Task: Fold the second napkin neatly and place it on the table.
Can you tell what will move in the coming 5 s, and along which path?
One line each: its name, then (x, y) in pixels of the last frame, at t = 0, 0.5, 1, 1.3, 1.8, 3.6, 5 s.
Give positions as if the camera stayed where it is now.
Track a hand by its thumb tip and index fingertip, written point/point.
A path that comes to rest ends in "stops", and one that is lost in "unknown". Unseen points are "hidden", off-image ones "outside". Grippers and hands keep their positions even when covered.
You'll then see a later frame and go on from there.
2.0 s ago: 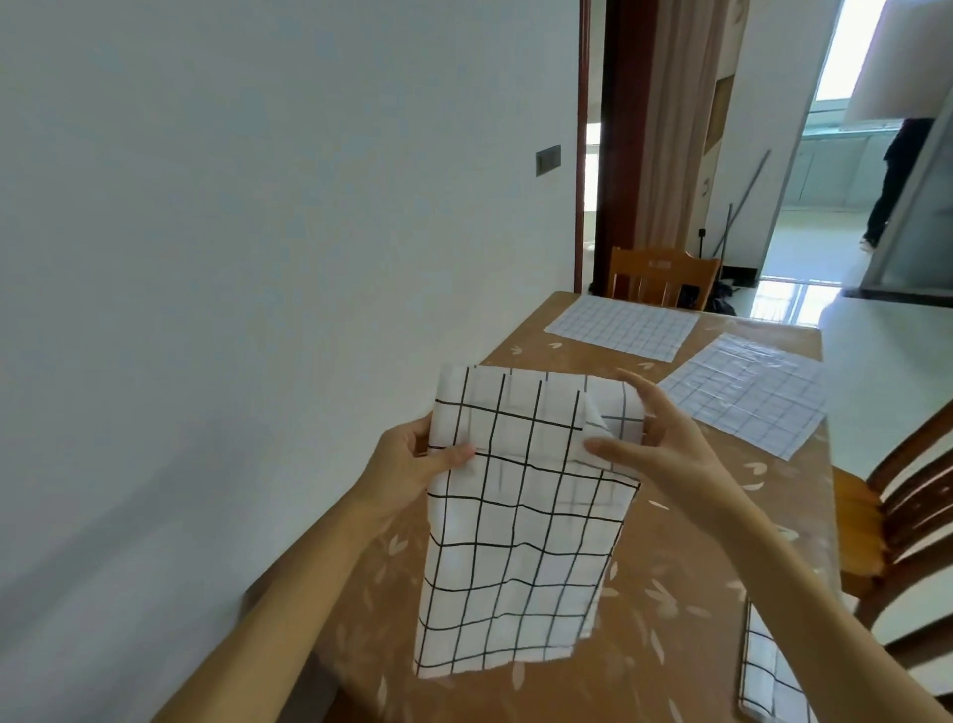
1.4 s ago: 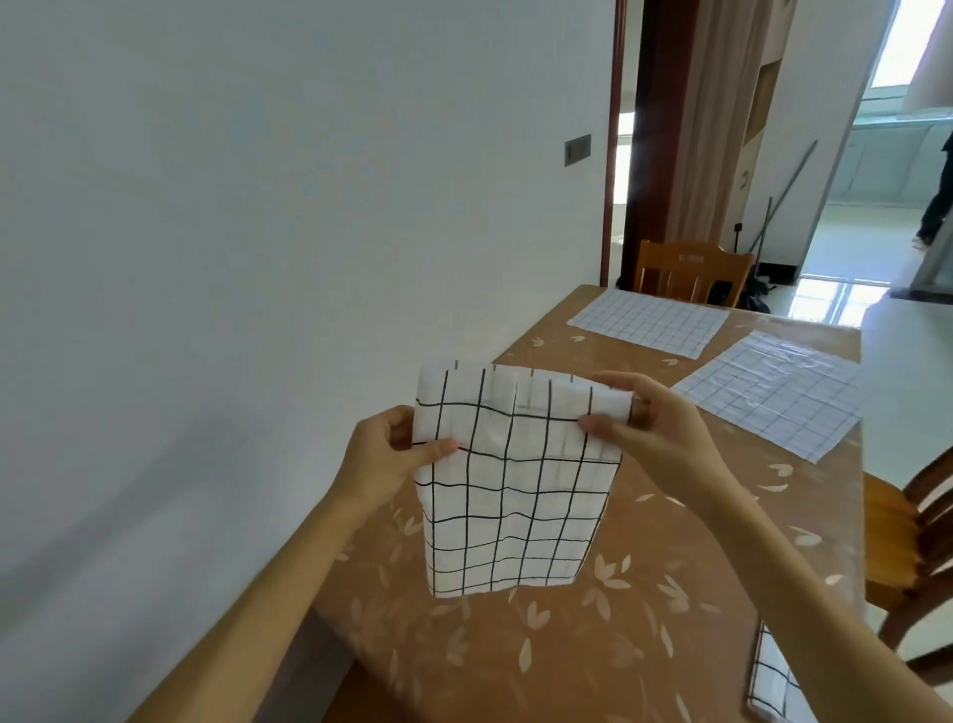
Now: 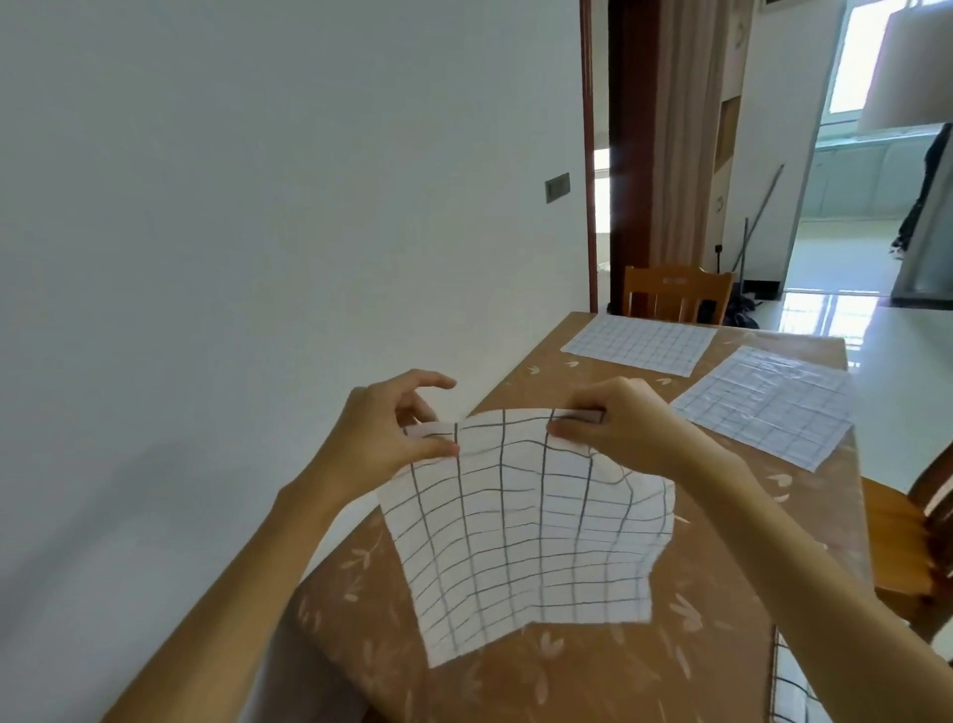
white grid-pattern napkin: (524, 529) (546, 506) (527, 498) (523, 481) (508, 472) (576, 411) (541, 434)
left hand: (463, 450)/(454, 389) (481, 402)/(444, 433) (479, 337)/(517, 378) (473, 362)/(453, 308) (462, 359)/(456, 326) (565, 566)/(533, 534) (466, 331)/(477, 334)
right hand: (551, 426)/(581, 438) (519, 393)/(547, 410) (503, 416)/(491, 339) (542, 393)/(497, 333) (572, 332)/(572, 350) (626, 190)/(623, 176) (605, 283)/(599, 276)

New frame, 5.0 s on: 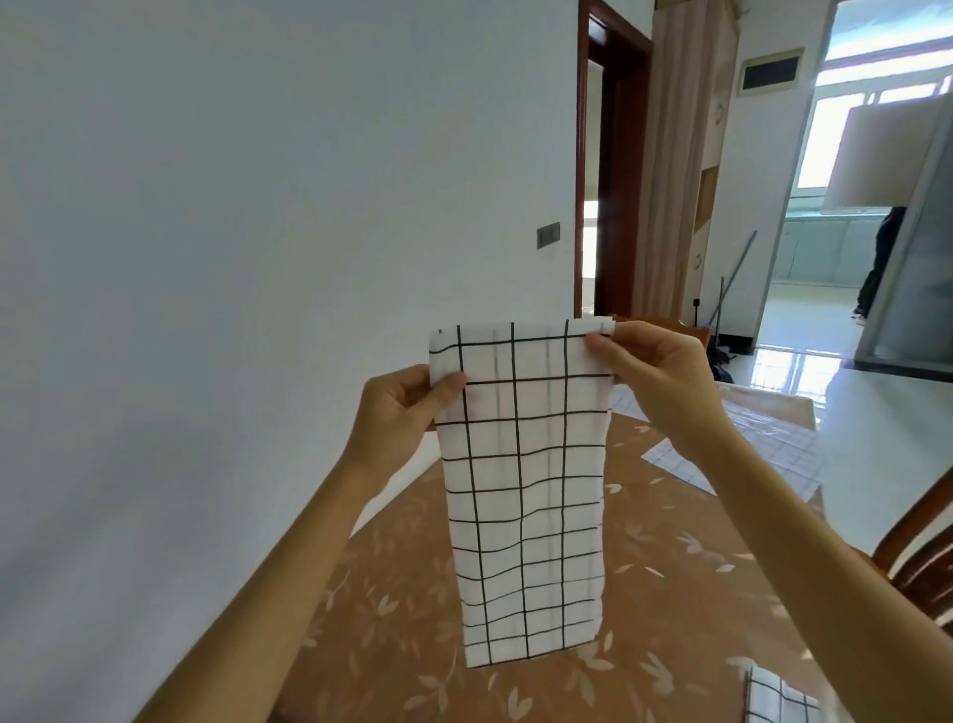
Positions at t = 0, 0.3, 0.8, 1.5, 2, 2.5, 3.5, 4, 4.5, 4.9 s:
white grid-pattern napkin: (524, 484) (518, 490) (506, 562) (502, 589) (490, 582) (508, 578) (493, 571) (509, 581) (485, 602) (489, 568)
left hand: (456, 376)/(467, 380) (449, 401)/(455, 401) (427, 473)/(433, 473) (413, 467)/(429, 478) (427, 504)/(425, 434) (413, 502)/(435, 478) (430, 495)/(431, 462) (425, 510)/(438, 493) (428, 509)/(433, 485) (422, 514)/(428, 497)
right hand: (593, 341)/(588, 334) (556, 398)/(562, 369) (556, 463)/(541, 446) (585, 458)/(550, 473) (545, 513)/(535, 495) (555, 488)/(544, 475) (543, 504)/(537, 480) (559, 488)/(547, 471) (567, 507)/(543, 491) (544, 513)/(530, 510)

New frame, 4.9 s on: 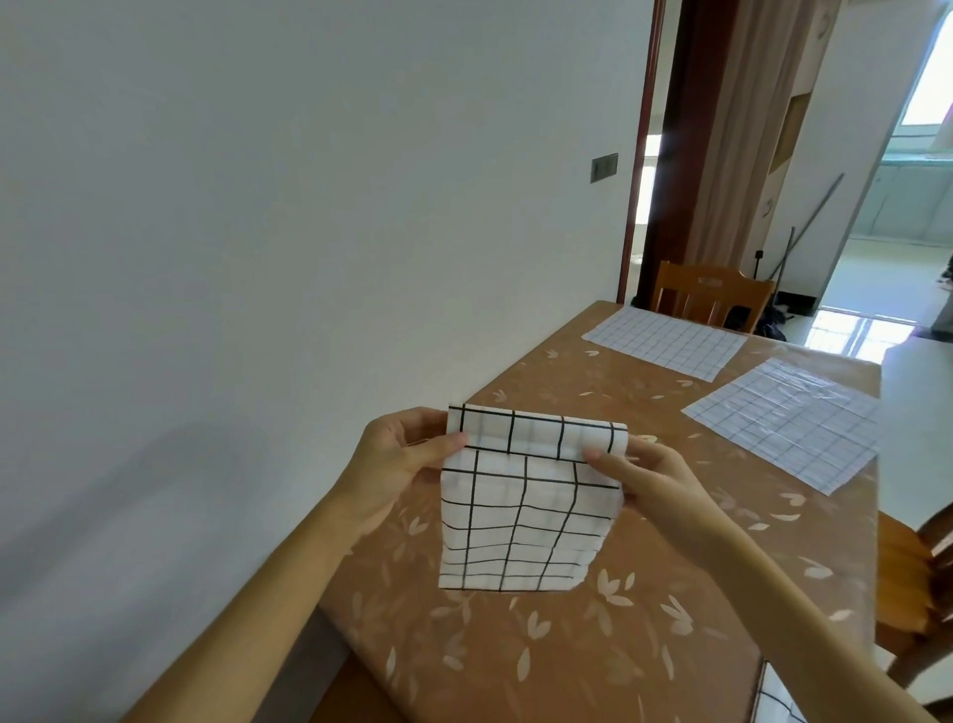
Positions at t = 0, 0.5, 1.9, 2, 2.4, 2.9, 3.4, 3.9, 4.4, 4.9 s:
white grid-pattern napkin: (526, 498) (536, 539) (535, 514) (532, 508) (552, 518) (539, 515) (551, 525) (549, 511) (550, 495) (549, 500)
left hand: (461, 440)/(467, 424) (476, 451)/(472, 426) (479, 449)/(483, 430) (479, 443)/(481, 419) (454, 414)/(503, 461) (480, 454)/(490, 442) (470, 422)/(489, 446) (486, 486)/(497, 458) (484, 460)/(504, 472) (491, 499)/(505, 479)
right hand: (588, 451)/(572, 446) (599, 460)/(575, 452) (640, 428)/(593, 422) (602, 444)/(583, 435) (601, 453)/(594, 439) (622, 462)/(591, 428) (598, 462)/(588, 452) (624, 470)/(591, 448) (598, 474)/(593, 449) (619, 473)/(584, 467)

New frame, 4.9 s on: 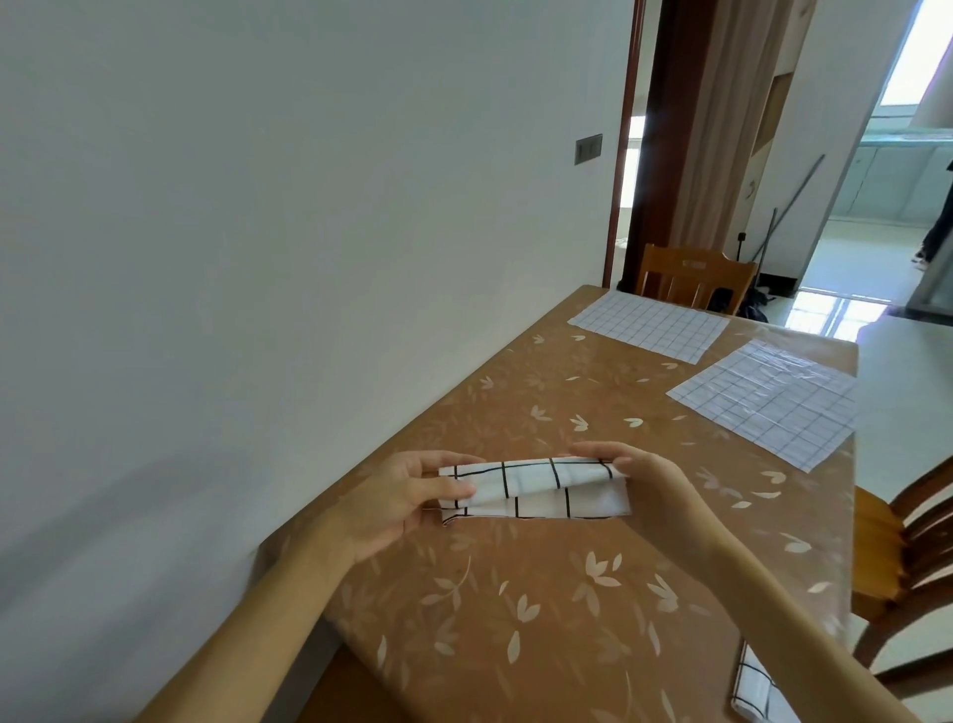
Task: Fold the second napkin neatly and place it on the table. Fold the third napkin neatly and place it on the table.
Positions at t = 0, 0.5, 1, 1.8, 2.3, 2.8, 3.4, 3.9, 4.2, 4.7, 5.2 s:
white grid-pattern napkin: (535, 489) (519, 513) (496, 572) (441, 628) (454, 637) (456, 642) (459, 627) stops
left hand: (477, 488)/(491, 468) (472, 501)/(475, 489) (449, 545)/(438, 572) (415, 562)/(413, 556) (435, 598)/(444, 594) (420, 637)/(426, 590) (458, 613)/(461, 613) outside outside outside outside
right hand: (605, 459)/(570, 453) (554, 498)/(556, 467) (522, 534)/(546, 543) (473, 623)/(477, 633) (458, 640)/(459, 615) (452, 680)/(486, 639) (524, 673)/(517, 662) outside outside outside outside

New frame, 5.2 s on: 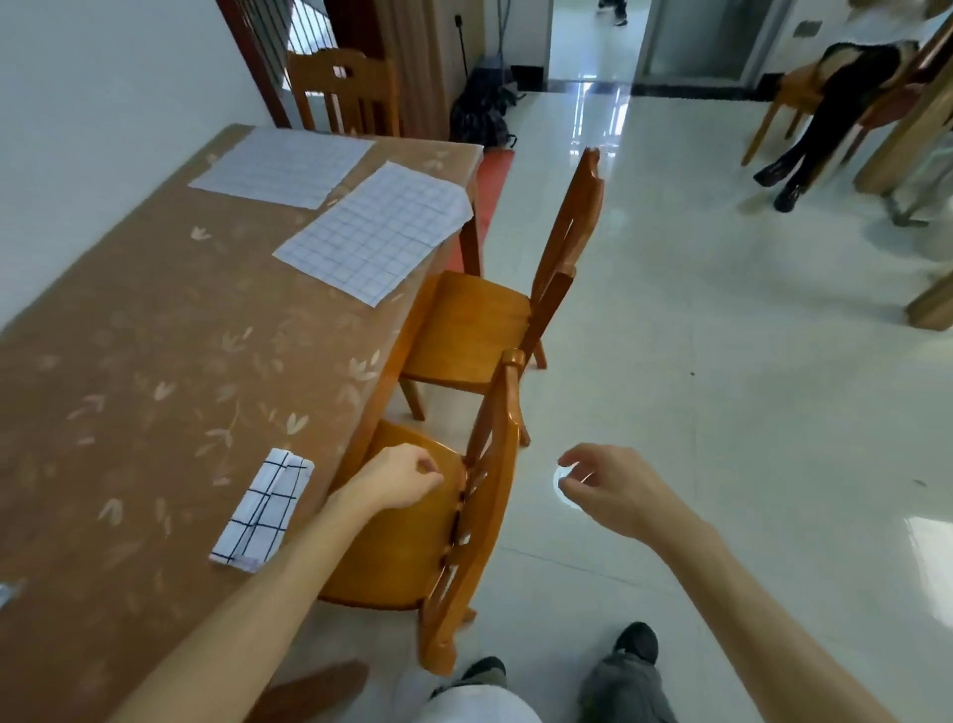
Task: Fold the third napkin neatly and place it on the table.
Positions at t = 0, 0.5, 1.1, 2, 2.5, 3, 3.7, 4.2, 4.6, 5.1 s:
white grid-pattern napkin: (375, 231) (375, 231) (375, 231) (385, 241) (383, 212) (388, 104) (414, 171) (419, 145) (388, 124) (404, 142)
left hand: (441, 471)/(437, 464) (491, 376)/(482, 379) (452, 241)/(452, 245) (442, 246)/(417, 224) (429, 197)/(408, 190) (430, 53)/(426, 32) (393, 12)/outside outside (392, 4)/(395, 5) outside
right hand: (566, 477)/(559, 466) (626, 322)/(608, 321) (528, 174)/(519, 180) (452, 189)/(456, 186) (421, 126)/(404, 111) outside/(402, 6) (425, 7)/(394, 21) (426, 36)/outside (418, 39)/outside (420, 45)/(414, 35)

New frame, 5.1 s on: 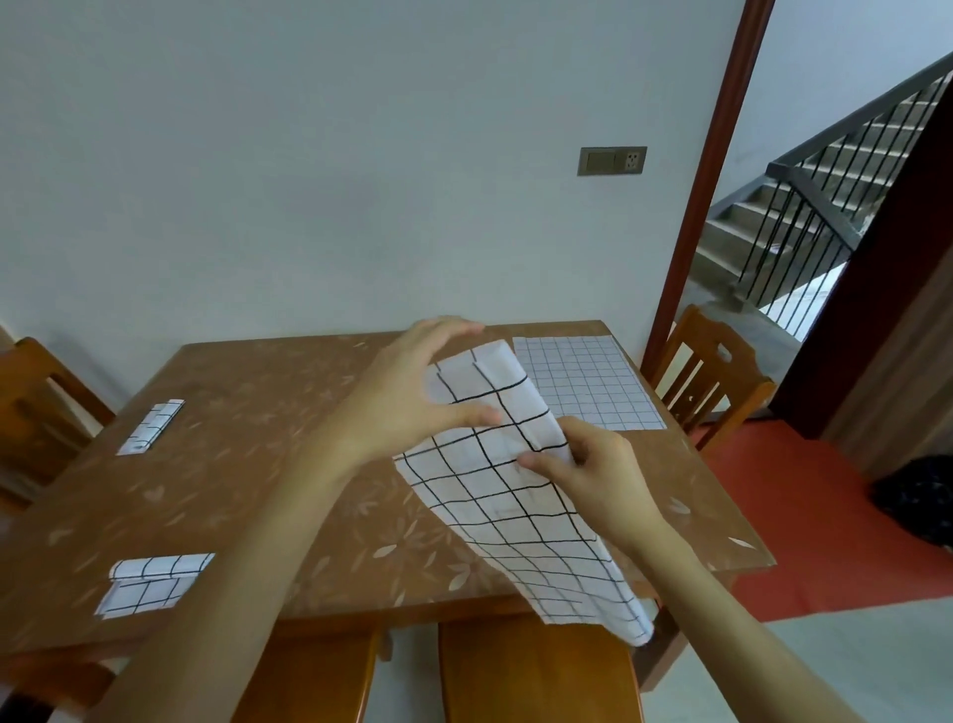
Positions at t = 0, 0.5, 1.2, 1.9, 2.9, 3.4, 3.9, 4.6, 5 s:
white grid-pattern napkin: (518, 492) (504, 497) (486, 494) (454, 501) (502, 488) (501, 523) (479, 500) (470, 522) (464, 508)
left hand: (502, 412)/(484, 330) (493, 411)/(487, 397) (421, 402)/(420, 373) (415, 398)/(402, 379) (395, 386)/(399, 373) (387, 348)/(408, 345) (430, 399)/(441, 394) (428, 424)/(430, 382) (421, 421)/(426, 380)
right hand: (524, 454)/(524, 441) (535, 426)/(531, 400) (580, 373)/(561, 398) (550, 409)/(538, 389) (599, 385)/(567, 374) (567, 378)/(573, 391) (562, 416)/(558, 366) (572, 408)/(545, 397) (591, 368)/(540, 382)

